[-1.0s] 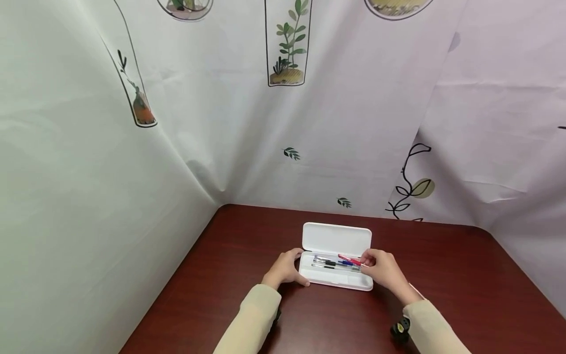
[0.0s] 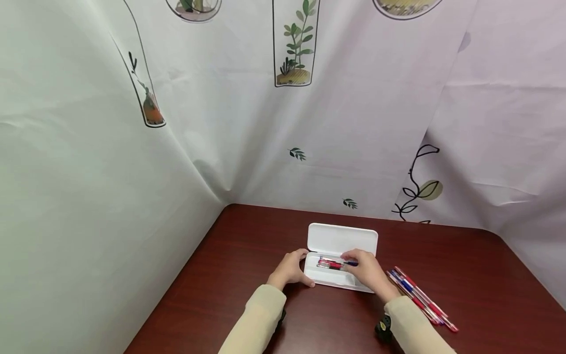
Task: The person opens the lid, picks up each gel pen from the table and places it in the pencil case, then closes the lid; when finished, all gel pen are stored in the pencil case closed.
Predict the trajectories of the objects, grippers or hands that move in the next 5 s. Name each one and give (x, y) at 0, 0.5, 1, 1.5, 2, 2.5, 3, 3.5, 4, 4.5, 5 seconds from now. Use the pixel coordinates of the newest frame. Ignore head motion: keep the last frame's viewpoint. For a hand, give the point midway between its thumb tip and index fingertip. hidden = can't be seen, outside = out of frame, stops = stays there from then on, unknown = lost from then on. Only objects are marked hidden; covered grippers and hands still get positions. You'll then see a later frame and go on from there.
red capped gel pen: (420, 291) (420, 291) (420, 291) (420, 291) (420, 291) (420, 291) (420, 288) (420, 285) (416, 279) (406, 272) (392, 266)
right hand: (341, 266) (349, 260) (364, 261) (381, 267) (396, 272) (412, 281) (417, 290) (417, 287) (414, 281) (404, 276) (390, 270)

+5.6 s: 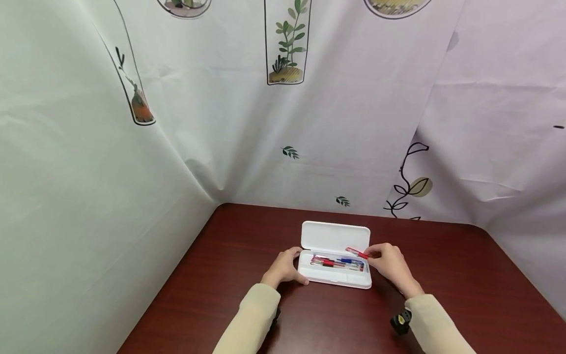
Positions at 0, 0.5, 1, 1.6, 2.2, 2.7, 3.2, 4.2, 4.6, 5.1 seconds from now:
red capped gel pen: (368, 258) (358, 258) (346, 260) (337, 264) stops
right hand: (365, 261) (354, 262) (343, 265) (333, 269) (336, 266) (343, 265) (351, 267) (374, 271) (385, 276) (395, 279)

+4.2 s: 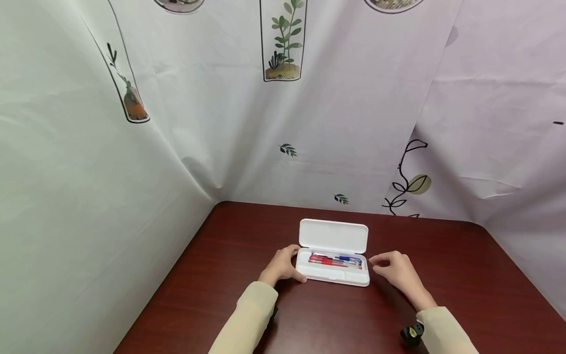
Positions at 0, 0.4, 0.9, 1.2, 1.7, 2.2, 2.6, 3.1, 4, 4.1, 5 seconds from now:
red gel pen with clear barrel: (421, 301) (421, 301) (421, 301) (421, 301) (421, 301) (419, 298) (419, 299) (417, 297) (404, 279) (402, 277) (376, 267)
right hand: (372, 269) (383, 273) (394, 277) (400, 279) (407, 287) (410, 292) (409, 293) (409, 294) (399, 281) (397, 279) (373, 270)

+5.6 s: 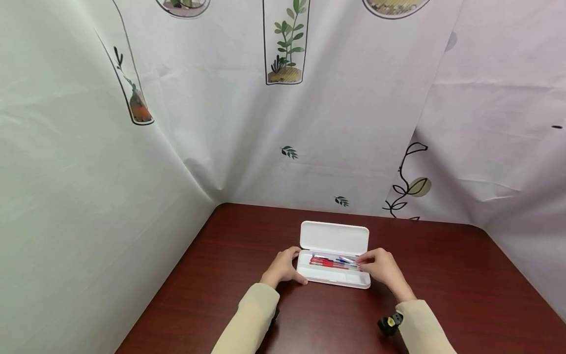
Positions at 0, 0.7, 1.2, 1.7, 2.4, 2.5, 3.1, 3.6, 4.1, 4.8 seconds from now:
red gel pen with clear barrel: (361, 265) (345, 263) (337, 261) stops
right hand: (358, 269) (340, 265) (332, 265) (331, 260) (346, 260) (348, 261) (362, 265) (377, 271) (388, 274) (398, 284)

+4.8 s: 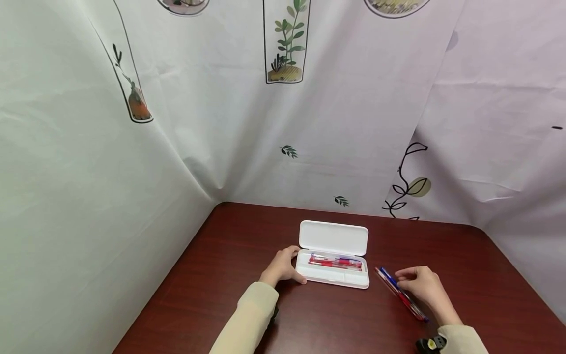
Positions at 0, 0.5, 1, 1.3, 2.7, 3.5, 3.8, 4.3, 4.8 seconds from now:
blue capped gel pen: (403, 293) (403, 292) (403, 291) (403, 291) (374, 268) (356, 261) (351, 259) (339, 256) (335, 256)
right hand: (397, 284) (399, 290) (399, 292) (400, 291) (371, 271) (353, 265) (346, 263) (337, 260) (331, 255)

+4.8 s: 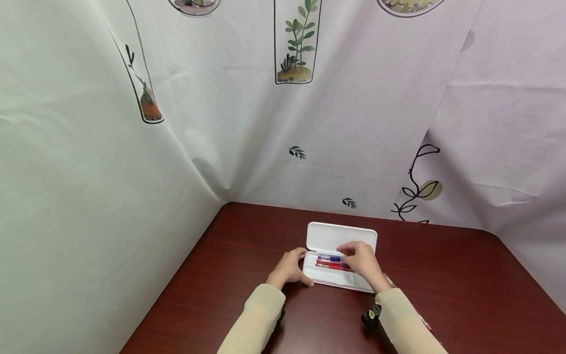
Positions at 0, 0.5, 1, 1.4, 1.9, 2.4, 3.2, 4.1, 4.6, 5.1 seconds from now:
red gel pen with clear barrel: (406, 300) (406, 300) (406, 300) (406, 300) (406, 300) (406, 300) (404, 299) (404, 295) (398, 290) (381, 279)
right hand: (339, 258) (344, 257) (353, 258) (361, 262) (373, 272) (387, 281) (400, 297) (404, 298) (398, 294) (383, 286)

